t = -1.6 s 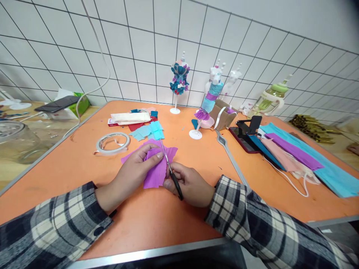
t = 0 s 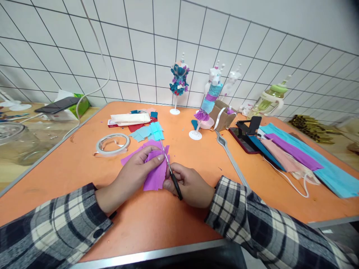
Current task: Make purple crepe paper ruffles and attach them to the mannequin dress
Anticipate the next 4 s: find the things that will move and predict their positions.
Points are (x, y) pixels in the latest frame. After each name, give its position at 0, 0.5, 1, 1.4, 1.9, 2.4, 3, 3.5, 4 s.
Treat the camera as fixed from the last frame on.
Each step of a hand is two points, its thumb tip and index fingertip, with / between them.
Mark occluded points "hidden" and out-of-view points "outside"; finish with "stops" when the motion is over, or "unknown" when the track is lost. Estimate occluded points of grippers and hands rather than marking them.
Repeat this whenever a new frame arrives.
black-handled scissors: (172, 174) (172, 175) (172, 174) (172, 172) (174, 172) (186, 156) (188, 155) stops
purple crepe paper piece: (155, 170) (155, 170) (154, 170) (154, 170) (154, 171) (137, 150) (124, 135) (115, 139) (115, 139)
purple crepe paper strip: hidden hidden hidden hidden hidden (156, 154) (156, 154) (157, 149) (132, 130)
right hand: (161, 186)/(168, 183) (160, 187)/(170, 183) (161, 187)/(170, 184) (161, 188)/(170, 183) (162, 186)/(170, 182) (178, 159)/(178, 164) (180, 155)/(181, 161) (179, 156)/(181, 160) (178, 160)/(181, 155)

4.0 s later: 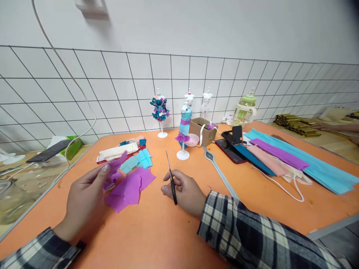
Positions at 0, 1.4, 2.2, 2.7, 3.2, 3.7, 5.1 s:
black-handled scissors: (172, 181) (168, 194) (171, 189) (178, 182) stops
purple crepe paper strip: (114, 169) (132, 172) (130, 169) (143, 179) (158, 206) (160, 201) (160, 199)
left hand: (115, 167)/(119, 165) (135, 178)/(129, 174) (138, 178)/(132, 174) (142, 184)/(144, 183) (148, 206)/(157, 209) (153, 201)/(158, 205) (154, 199)/(158, 203)
right hand: (161, 190)/(165, 183) (160, 208)/(163, 199) (160, 203)/(164, 185) (175, 193)/(180, 182) (194, 135)/(203, 123) (183, 129)/(185, 111) (186, 127)/(187, 123)

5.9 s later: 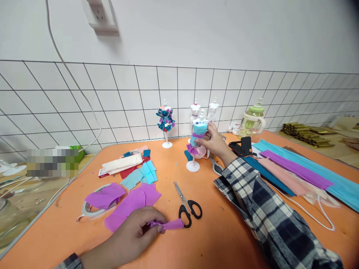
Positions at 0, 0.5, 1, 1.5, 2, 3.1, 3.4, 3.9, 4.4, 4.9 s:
black-handled scissors: (185, 203) (185, 203) (183, 202) (184, 205) (182, 199) (171, 234) (171, 234) (172, 234) (173, 230) (173, 232)
purple crepe paper strip: (168, 225) (155, 199) (138, 193) (137, 194) (139, 194) (150, 202) (149, 203) (150, 204) (150, 204) (149, 208)
left hand: (161, 223)/(165, 230) (155, 205)/(155, 205) (142, 200)/(141, 195) (138, 198)/(132, 197) (139, 201)/(136, 193) (152, 209)/(151, 190) (151, 207)/(151, 189) (153, 210)/(152, 192) (149, 204)/(148, 213) (153, 208)/(147, 217)
right hand: (194, 140)/(197, 127) (192, 170)/(192, 170) (184, 206)/(181, 199) (189, 215)/(191, 209) (181, 218)/(177, 201) (162, 264)/(164, 243) (164, 261)/(165, 245) (163, 260)/(164, 244) (164, 256)/(166, 239) (165, 256)/(166, 241)

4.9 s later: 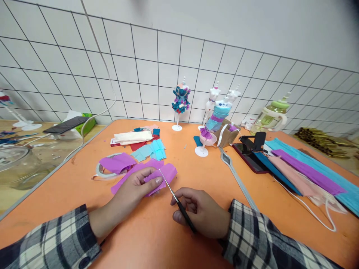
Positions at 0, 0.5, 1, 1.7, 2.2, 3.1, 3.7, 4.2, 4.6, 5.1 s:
black-handled scissors: (178, 203) (178, 201) (177, 203) (177, 204) (176, 202) (177, 202) (178, 200) (189, 180) stops
purple crepe paper strip: (160, 178) (155, 182) (155, 184) (155, 187) (156, 188) (155, 189) (156, 189) (151, 212) stops
purple crepe paper strip: hidden hidden hidden hidden hidden hidden hidden (142, 172) (150, 173) (158, 169)
left hand: (164, 178)/(157, 185) (162, 177)/(156, 186) (162, 181)/(158, 189) (164, 180)/(157, 191) (165, 181)/(159, 192) (163, 181)/(159, 191) (165, 181)/(162, 193) (165, 191)/(175, 177) (160, 181)/(161, 179) (151, 164)/(150, 165)
right hand: (172, 220)/(173, 208) (170, 220)/(172, 208) (170, 222)/(172, 209) (170, 223)/(171, 209) (168, 224)/(172, 209) (170, 222)/(172, 208) (171, 217)/(172, 206) (182, 187)/(182, 184) (181, 186)/(182, 181) (177, 191)/(181, 179)

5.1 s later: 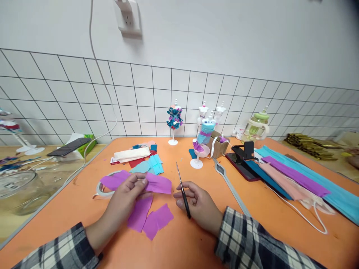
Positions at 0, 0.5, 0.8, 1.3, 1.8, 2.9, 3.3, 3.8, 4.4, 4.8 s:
black-handled scissors: (183, 191) (185, 192) (190, 187) (175, 217) (173, 219) (173, 215) stops
purple crepe paper strip: (155, 184) (168, 212) (164, 199) (151, 182) (150, 182) (155, 184) (155, 182) (157, 185) stops
left hand: (150, 179)/(148, 180) (164, 202)/(167, 197) (162, 195)/(159, 204) (156, 185)/(150, 181) (150, 181)/(142, 172) (153, 182)/(156, 188) (154, 185)/(153, 185) (158, 188)/(155, 188) stops
right hand: (174, 204)/(177, 192) (173, 211)/(181, 195) (178, 197)/(183, 189) (169, 236)/(171, 224) (168, 237)/(171, 227) (169, 232)/(170, 223) stops

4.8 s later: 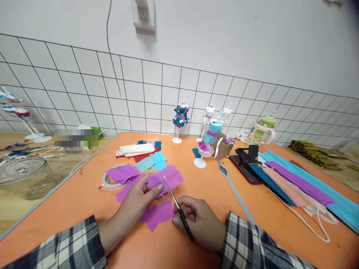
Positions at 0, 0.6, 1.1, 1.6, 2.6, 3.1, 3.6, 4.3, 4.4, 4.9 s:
purple crepe paper strip: (164, 180) (162, 182) (163, 182) (164, 182) (163, 187) (162, 189) (163, 193) (163, 198) stops
left hand: (165, 184)/(161, 184) (165, 184)/(164, 189) (166, 183)/(162, 189) (168, 185)/(166, 196) (165, 186)/(160, 196) (165, 184)/(162, 193) (168, 188)/(164, 194) (171, 195)/(165, 202) (170, 194)/(165, 200) (170, 192)/(167, 202)

